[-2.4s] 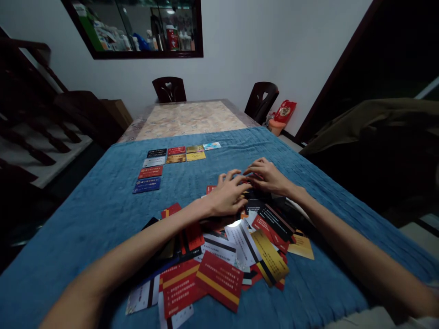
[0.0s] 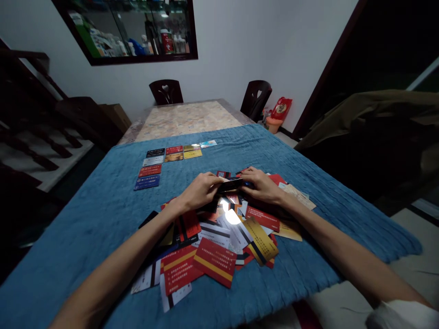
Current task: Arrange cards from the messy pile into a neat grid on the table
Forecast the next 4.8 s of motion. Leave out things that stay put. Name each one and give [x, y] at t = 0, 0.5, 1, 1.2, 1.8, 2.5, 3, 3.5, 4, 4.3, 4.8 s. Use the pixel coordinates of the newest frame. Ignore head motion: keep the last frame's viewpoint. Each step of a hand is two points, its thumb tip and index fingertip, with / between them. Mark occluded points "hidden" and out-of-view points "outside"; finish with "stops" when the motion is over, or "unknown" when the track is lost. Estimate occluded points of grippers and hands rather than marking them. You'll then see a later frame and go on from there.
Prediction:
black card with white text: [232, 185] [230, 179] [225, 177] [222, 180] [215, 184] [214, 182] [214, 181] [212, 180] [209, 179] [201, 178] [187, 172]
left hand: [217, 186]/[228, 187] [216, 186]/[226, 185] [222, 182]/[226, 180] [218, 181]/[222, 181] [204, 186]/[208, 185] [203, 186]/[208, 186] [203, 184]/[208, 184] [203, 183]/[210, 177] [196, 187]/[203, 172] [192, 188]/[199, 171] [180, 182]/[186, 167]
right hand: [240, 187]/[237, 189] [239, 175]/[236, 175] [229, 179]/[227, 179] [226, 182]/[224, 180] [228, 184]/[224, 185] [225, 185]/[219, 176] [227, 184]/[219, 174] [224, 185]/[219, 173] [217, 187]/[216, 172] [211, 184]/[210, 171] [198, 181]/[196, 166]

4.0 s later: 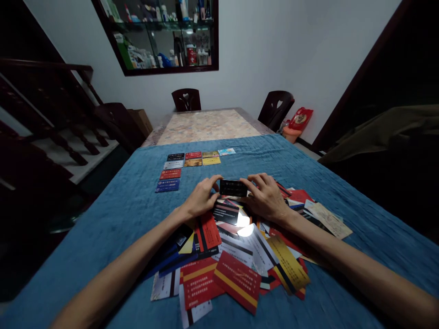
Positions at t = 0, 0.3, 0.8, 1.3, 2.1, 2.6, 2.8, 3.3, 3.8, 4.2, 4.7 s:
black card with white text: [233, 187] [225, 186] [210, 179] [187, 163] [175, 155] stops
left hand: [217, 194]/[225, 179] [212, 195]/[221, 178] [200, 187]/[208, 173] [179, 172]/[186, 160] [169, 161]/[173, 154] [169, 162]/[175, 158] [169, 162]/[175, 159] [169, 162]/[175, 158] [168, 158]/[173, 156] [179, 160]/[184, 157] [199, 173]/[205, 168]
right hand: [239, 196]/[238, 181] [232, 193]/[232, 179] [219, 188]/[217, 172] [197, 171]/[194, 158] [183, 159]/[181, 153] [183, 160]/[182, 157] [182, 161]/[182, 158] [183, 160]/[182, 158] [187, 158]/[185, 158] [196, 158]/[195, 160] [214, 169]/[214, 171]

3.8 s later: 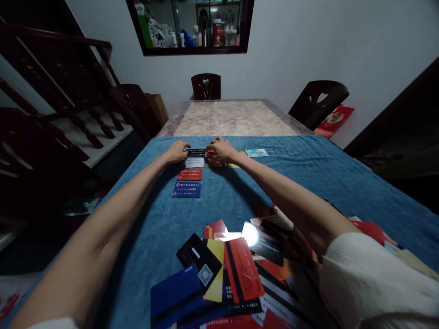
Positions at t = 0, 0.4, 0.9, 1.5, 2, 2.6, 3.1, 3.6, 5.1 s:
orange-red card with black stripe: [243, 270] [243, 270] [243, 270] [243, 270] [247, 256] [246, 240] [253, 230] [253, 228] [254, 215]
left hand: [186, 153]/[192, 150] [201, 157]/[205, 154] [227, 178]/[233, 172] [243, 228]/[247, 210] [239, 240]/[242, 218] [240, 226]/[240, 224] [236, 229]/[243, 223] [233, 227]/[247, 221] [230, 210]/[241, 211]
right hand: [208, 155]/[206, 154] [222, 157]/[219, 159] [247, 176]/[244, 177] [257, 229]/[253, 227] [252, 236]/[249, 233] [246, 261]/[248, 230] [264, 241]/[253, 230] [259, 244]/[254, 228] [265, 209]/[256, 204]

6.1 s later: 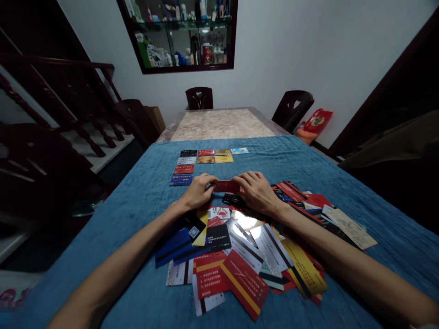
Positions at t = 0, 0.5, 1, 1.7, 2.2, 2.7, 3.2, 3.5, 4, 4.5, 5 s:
orange-red card with black stripe: [226, 186] [227, 185] [226, 182] [223, 173] [212, 157] [205, 148] stops
left hand: [214, 185]/[220, 185] [214, 184]/[221, 183] [214, 186]/[221, 176] [212, 182]/[219, 168] [203, 167]/[209, 157] [198, 155]/[201, 150] [200, 156]/[202, 153] [198, 156]/[201, 155] [199, 156]/[201, 156] [198, 155]/[202, 155] [204, 157]/[207, 154]
right hand: [236, 189]/[231, 181] [238, 186]/[232, 178] [241, 186]/[234, 177] [233, 182]/[228, 170] [222, 166]/[217, 155] [215, 153]/[212, 148] [213, 154]/[212, 151] [213, 155]/[211, 153] [213, 155]/[212, 154] [215, 155]/[211, 153] [221, 151]/[218, 151]

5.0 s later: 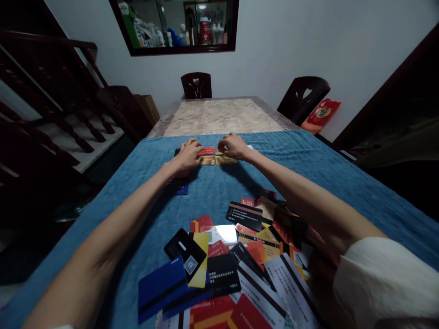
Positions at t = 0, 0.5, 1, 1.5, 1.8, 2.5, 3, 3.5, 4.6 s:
black card with white text: [245, 216] [245, 216] [245, 216] [243, 214] [244, 214] [244, 211] [244, 202] [242, 194] [239, 197]
left hand: [202, 158]/[205, 153] [217, 176]/[222, 172] [237, 212]/[242, 208] [233, 221]/[239, 212] [233, 222]/[240, 211] [232, 207]/[236, 209] [231, 200]/[231, 206] [227, 199]/[231, 203] [235, 198]/[240, 198]
right hand: [222, 151]/[219, 150] [240, 169]/[239, 172] [247, 210]/[246, 206] [252, 231]/[245, 208] [254, 229]/[246, 209] [253, 208]/[254, 212] [258, 206]/[258, 207] [258, 194]/[258, 196] [244, 195]/[240, 193]

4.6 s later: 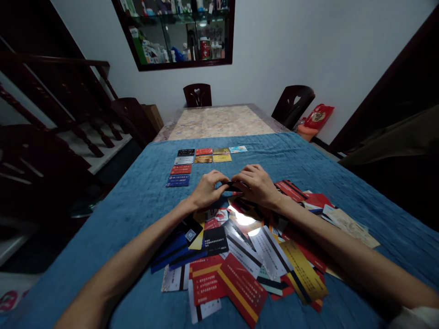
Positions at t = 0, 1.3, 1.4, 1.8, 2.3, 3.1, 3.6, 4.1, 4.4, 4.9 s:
black card with white text: [230, 185] [226, 182] [226, 182] [227, 183] [227, 182] [211, 169] [196, 158] [187, 151] stops
left hand: [227, 185]/[231, 185] [213, 186]/[220, 180] [215, 188]/[220, 180] [217, 192]/[221, 181] [216, 190]/[220, 178] [201, 177]/[207, 164] [187, 165]/[192, 155] [179, 158]/[183, 151] [179, 157]/[182, 152] [179, 156]/[182, 154]
right hand: [233, 183]/[231, 183] [238, 187]/[231, 178] [239, 187]/[231, 177] [239, 186]/[231, 177] [236, 188]/[231, 174] [221, 176]/[218, 164] [205, 164]/[202, 153] [195, 155]/[194, 150] stops

